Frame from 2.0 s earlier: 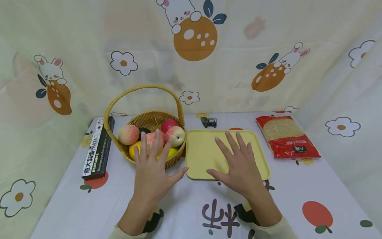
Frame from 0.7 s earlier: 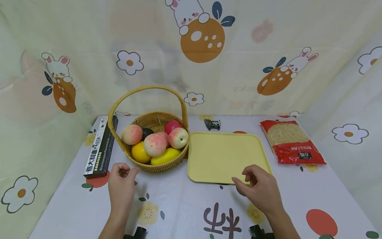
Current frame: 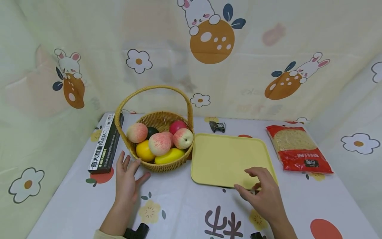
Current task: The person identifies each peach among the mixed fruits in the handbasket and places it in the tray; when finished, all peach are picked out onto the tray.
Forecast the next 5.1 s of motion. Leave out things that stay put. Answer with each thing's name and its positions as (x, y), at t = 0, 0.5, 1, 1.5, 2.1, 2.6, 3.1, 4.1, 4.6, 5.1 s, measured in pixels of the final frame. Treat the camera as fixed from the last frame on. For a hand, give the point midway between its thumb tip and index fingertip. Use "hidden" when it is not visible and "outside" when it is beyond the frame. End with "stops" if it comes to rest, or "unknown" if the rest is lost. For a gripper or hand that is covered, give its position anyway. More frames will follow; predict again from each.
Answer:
pink and cream peach: (183, 138) (183, 138) (183, 138) (183, 138) (183, 138) (182, 139) (180, 139) (180, 139) (179, 135) (180, 129)
right hand: (245, 176) (247, 174) (247, 171) (238, 152) (198, 138) (181, 139) (180, 142) (182, 140) (179, 136) (181, 129)

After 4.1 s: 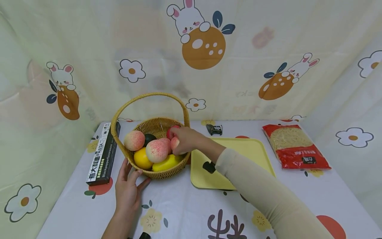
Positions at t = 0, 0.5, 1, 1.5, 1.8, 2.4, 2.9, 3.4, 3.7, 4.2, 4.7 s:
pink and cream peach: (178, 144) (176, 140) (177, 134) (198, 132) (214, 133) (246, 135) (254, 138) (251, 145) (251, 145) (251, 146) (248, 145)
right hand: (180, 145) (177, 141) (178, 134) (197, 131) (213, 132) (243, 133) (251, 135) (249, 141) (250, 142) stops

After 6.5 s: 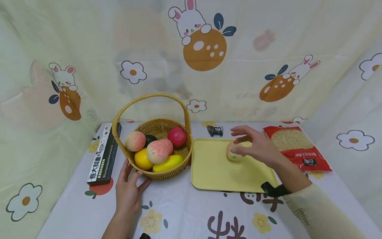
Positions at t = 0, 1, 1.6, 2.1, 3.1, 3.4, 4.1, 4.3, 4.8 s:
pink and cream peach: (158, 152) (158, 152) (157, 152) (155, 153) (160, 149) (166, 147) (194, 141) (201, 143) (220, 146)
right hand: (235, 139) (176, 142) (159, 150) (156, 157) (161, 151) (169, 149) (193, 143) (200, 144) (219, 147)

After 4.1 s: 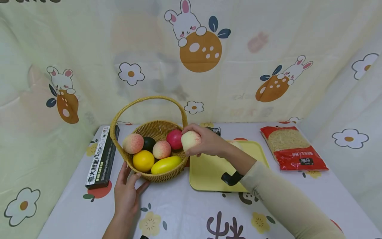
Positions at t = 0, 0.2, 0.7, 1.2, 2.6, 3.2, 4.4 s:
pink and cream peach: (192, 141) (198, 144) (218, 146) (232, 144) (267, 142) (257, 142) (255, 148)
right hand: (190, 143) (198, 145) (216, 147) (230, 145) (263, 139) (254, 140) (253, 144)

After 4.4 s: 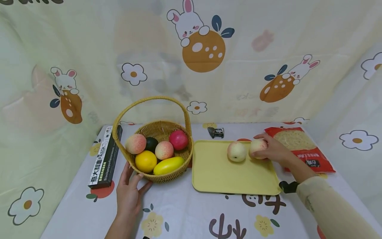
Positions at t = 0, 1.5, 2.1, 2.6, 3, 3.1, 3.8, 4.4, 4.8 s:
right hand: (257, 145) (270, 142) (230, 141) (204, 139) (190, 141) (187, 141) (161, 139) (151, 138) (144, 139)

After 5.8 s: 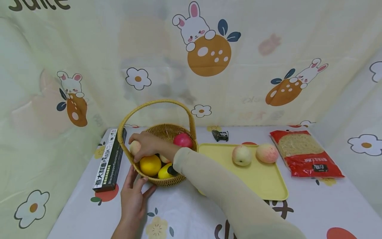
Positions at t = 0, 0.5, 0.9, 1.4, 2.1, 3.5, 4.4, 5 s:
pink and cream peach: (137, 147) (139, 146) (141, 145) (145, 146) (159, 145) (212, 146) (227, 151) (210, 154)
right hand: (140, 151) (143, 149) (145, 147) (148, 148) (162, 149) (211, 148) (226, 152) (212, 155)

